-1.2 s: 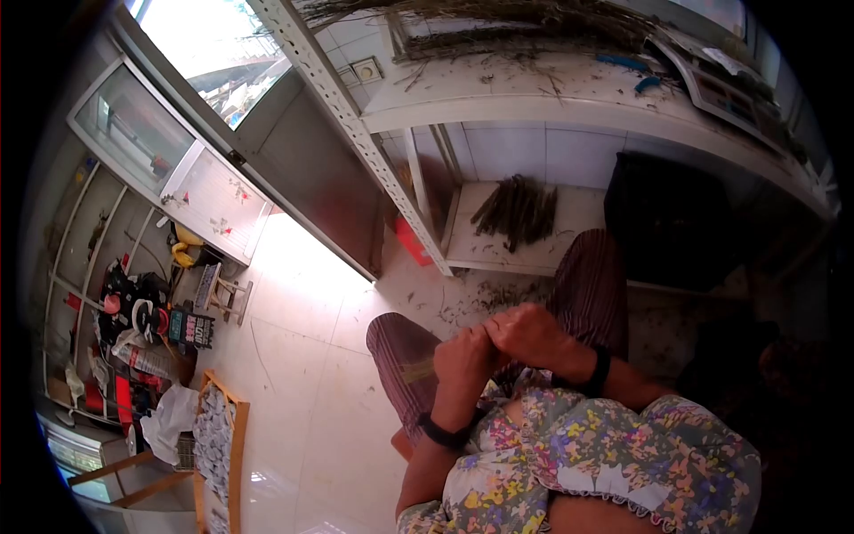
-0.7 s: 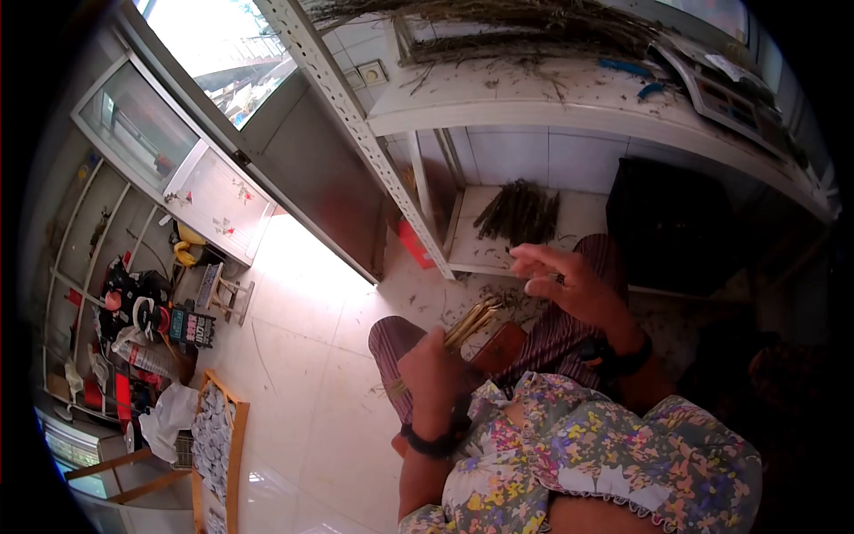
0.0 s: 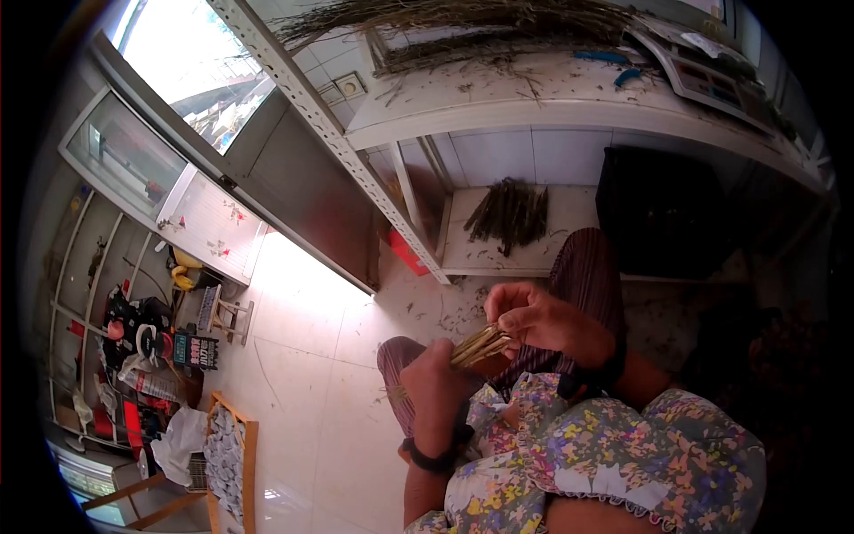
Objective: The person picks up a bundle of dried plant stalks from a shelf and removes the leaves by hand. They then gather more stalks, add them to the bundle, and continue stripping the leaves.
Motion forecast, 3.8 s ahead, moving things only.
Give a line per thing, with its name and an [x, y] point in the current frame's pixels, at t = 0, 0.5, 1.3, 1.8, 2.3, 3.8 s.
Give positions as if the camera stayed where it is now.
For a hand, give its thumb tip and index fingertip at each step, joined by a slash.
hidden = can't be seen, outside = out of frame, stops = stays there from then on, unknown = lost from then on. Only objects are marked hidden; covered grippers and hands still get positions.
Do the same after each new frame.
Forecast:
bundle of dried plant stalks: [460, 356] [433, 372] [442, 371] [445, 382] [459, 367] [487, 366]
left hand: [462, 356]/[450, 360] [450, 354]/[443, 358] [472, 351]/[462, 338] [489, 362]/[477, 340] [475, 355]/[469, 349] [498, 364]/[485, 360]
right hand: [503, 318]/[494, 317] [481, 344]/[459, 305] [495, 344]/[499, 339] [494, 353]/[497, 350] [498, 345]/[477, 298] [522, 363]/[488, 331]

